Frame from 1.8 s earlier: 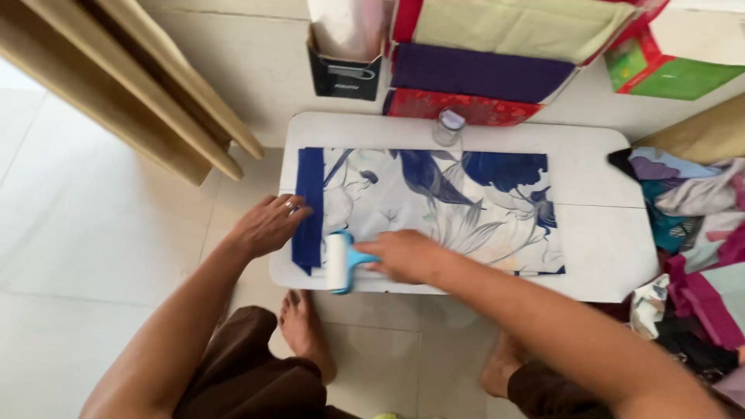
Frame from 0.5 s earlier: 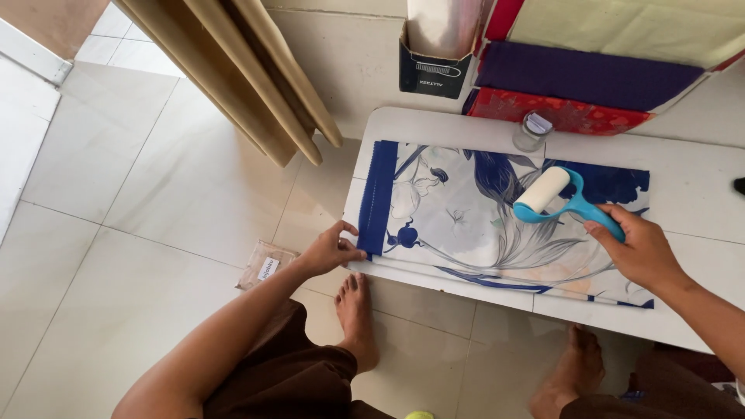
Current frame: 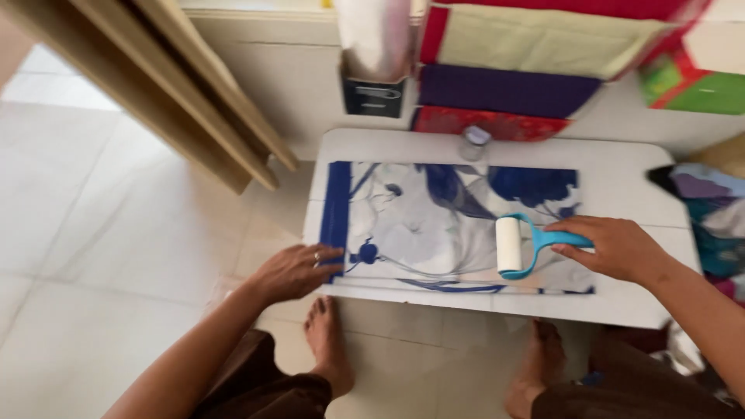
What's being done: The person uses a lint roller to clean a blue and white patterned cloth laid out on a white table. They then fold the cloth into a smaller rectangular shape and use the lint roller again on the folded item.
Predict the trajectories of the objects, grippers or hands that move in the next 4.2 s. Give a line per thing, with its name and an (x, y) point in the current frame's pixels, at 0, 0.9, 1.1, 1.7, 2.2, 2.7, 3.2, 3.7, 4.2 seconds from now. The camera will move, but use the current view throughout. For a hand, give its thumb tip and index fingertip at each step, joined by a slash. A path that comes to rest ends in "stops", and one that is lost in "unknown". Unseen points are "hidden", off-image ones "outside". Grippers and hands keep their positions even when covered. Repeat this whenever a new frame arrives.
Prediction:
blue-handled lint roller: (530, 242) (556, 172) (565, 207) (486, 193) (340, 174) (381, 189) (586, 217) (574, 236) (570, 197)
left hand: (328, 276)/(346, 266) (349, 274)/(359, 262) (353, 250)/(355, 235) (327, 223)/(321, 209) (362, 269)/(375, 241) (354, 275)/(365, 245) (356, 244)/(356, 220) (356, 230)/(355, 214) (351, 234)/(353, 216)
right hand: (556, 249)/(547, 231) (565, 194)/(572, 171) (591, 220)/(581, 208) (514, 194)/(492, 182) (361, 172)/(345, 165) (404, 188)/(390, 179) (614, 221)/(594, 205) (595, 247)/(595, 241) (587, 211)/(587, 202)

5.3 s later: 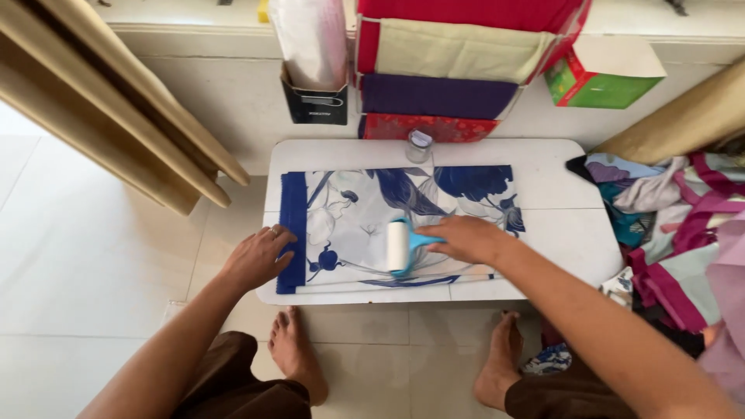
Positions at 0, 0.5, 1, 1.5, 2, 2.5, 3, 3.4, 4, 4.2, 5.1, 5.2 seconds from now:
blue-handled lint roller: (409, 244) (289, 246) (449, 238) (490, 214) (323, 206) (297, 201) (482, 200) (452, 189) (310, 190) (352, 188) (502, 214) (495, 193)
left hand: (291, 254)/(292, 242) (265, 237)/(277, 220) (286, 263)/(288, 245) (286, 251)/(295, 229) (265, 229)/(263, 224) (310, 295)/(315, 275) (305, 263)/(307, 240) (319, 255)/(319, 232) (342, 280)/(350, 248) (329, 269)/(333, 235) (305, 248)/(299, 212) (305, 247)/(299, 212)
right hand: (427, 248)/(415, 233) (308, 250)/(296, 235) (467, 237)/(461, 227) (506, 215)/(505, 203) (337, 206)/(335, 197) (309, 201)/(311, 193) (497, 196)/(501, 189) (466, 185)/(465, 179) (320, 192)/(326, 185) (363, 185)/(367, 181) (520, 217)/(530, 224) (506, 202)/(519, 211)

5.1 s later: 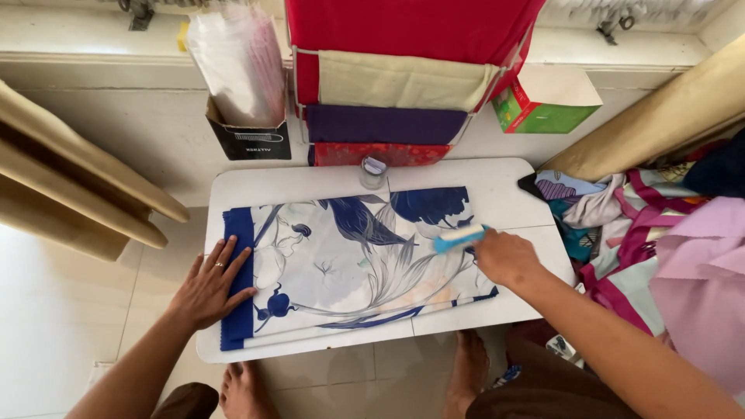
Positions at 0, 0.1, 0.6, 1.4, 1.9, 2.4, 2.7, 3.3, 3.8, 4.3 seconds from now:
blue-handled lint roller: (462, 239) (454, 217) (456, 227) (458, 256) (435, 194) (410, 223) (328, 225) (230, 229) (354, 262) (223, 268)
left hand: (257, 290)/(249, 250) (257, 290)/(248, 250) (254, 286)/(248, 250) (247, 291)/(242, 250) (245, 301)/(238, 256) (232, 301)/(224, 259) (230, 299)/(224, 260) (200, 287)/(205, 265) (201, 286)/(203, 257) (214, 299)/(204, 292)
right hand: (480, 242)/(490, 247) (466, 228)/(479, 234) (464, 233)/(481, 243) (469, 267)/(486, 272) (446, 198)/(461, 202) (427, 225)/(426, 213) (344, 223)/(344, 212) (245, 231)/(245, 214) (370, 266)/(362, 250) (235, 263)/(231, 252)

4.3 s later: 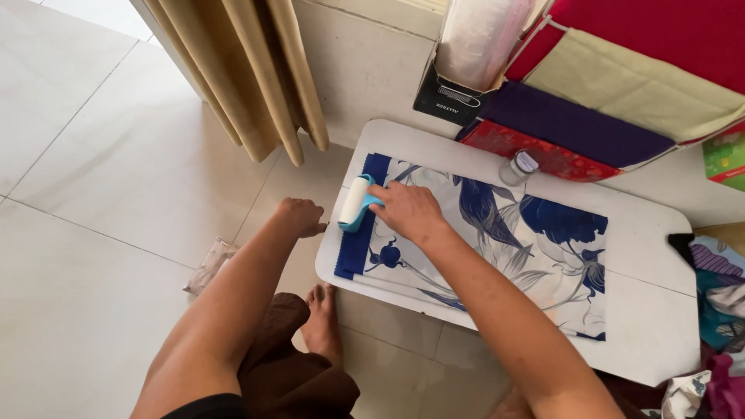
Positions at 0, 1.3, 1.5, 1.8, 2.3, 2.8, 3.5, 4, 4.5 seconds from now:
blue-handled lint roller: (360, 203) (468, 259) (405, 250) (351, 245) (532, 282) (602, 312) (352, 263) (481, 285) (621, 311)
left hand: (327, 227)/(317, 217) (350, 192)/(352, 169) (355, 207)/(363, 185) (345, 203)/(361, 188) (346, 210)/(361, 188) (348, 210)/(361, 184) (359, 211)/(365, 178) (356, 228)/(361, 184) (353, 226)/(360, 179)
right hand: (373, 203)/(370, 192) (484, 268)/(476, 251) (419, 256)/(411, 240) (365, 253)/(355, 234) (559, 291)/(542, 274) (631, 322)/(608, 296) (369, 272)/(360, 253) (508, 295)/(490, 276) (656, 327)/(643, 300)

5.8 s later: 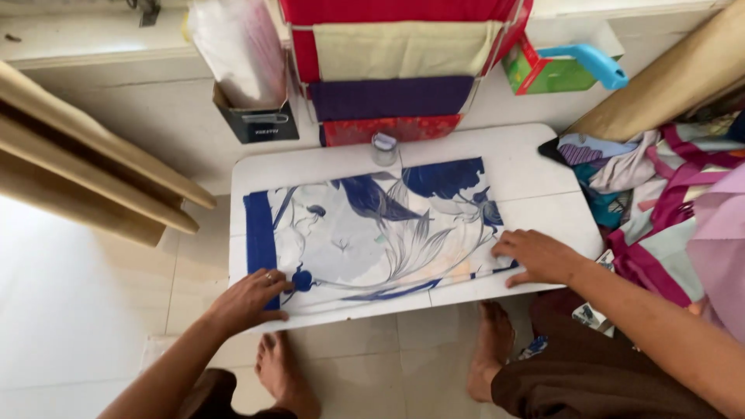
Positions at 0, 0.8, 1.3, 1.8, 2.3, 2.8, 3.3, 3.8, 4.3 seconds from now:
left hand: (288, 318)/(290, 289) (278, 308)/(284, 294) (274, 295)/(280, 291) (272, 284)/(281, 281) (278, 298)/(283, 287) (278, 289)/(279, 284) (265, 310)/(262, 308) (261, 244)/(263, 242) (259, 225)/(249, 249)
right hand: (506, 290)/(494, 255) (512, 253)/(509, 252) (515, 257)/(508, 256) (504, 266)/(505, 259) (507, 260)/(509, 258) (510, 252)/(506, 246) (515, 267)/(515, 272) (496, 197)/(488, 204) (490, 187)/(486, 188)

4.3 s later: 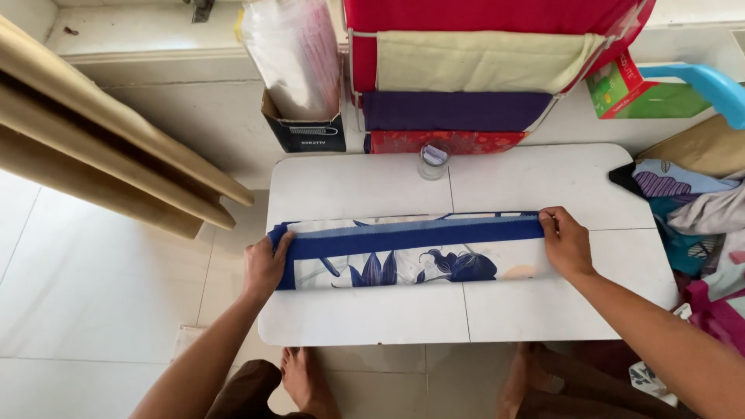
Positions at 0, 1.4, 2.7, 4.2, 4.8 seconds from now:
left hand: (291, 233)/(280, 256) (293, 242)/(292, 226) (286, 230)/(282, 230) (347, 290)/(353, 251) (310, 278)/(303, 235)
right hand: (546, 215)/(540, 215) (540, 216)/(549, 185) (525, 229)/(525, 214) (470, 280)/(467, 241) (522, 266)/(530, 223)

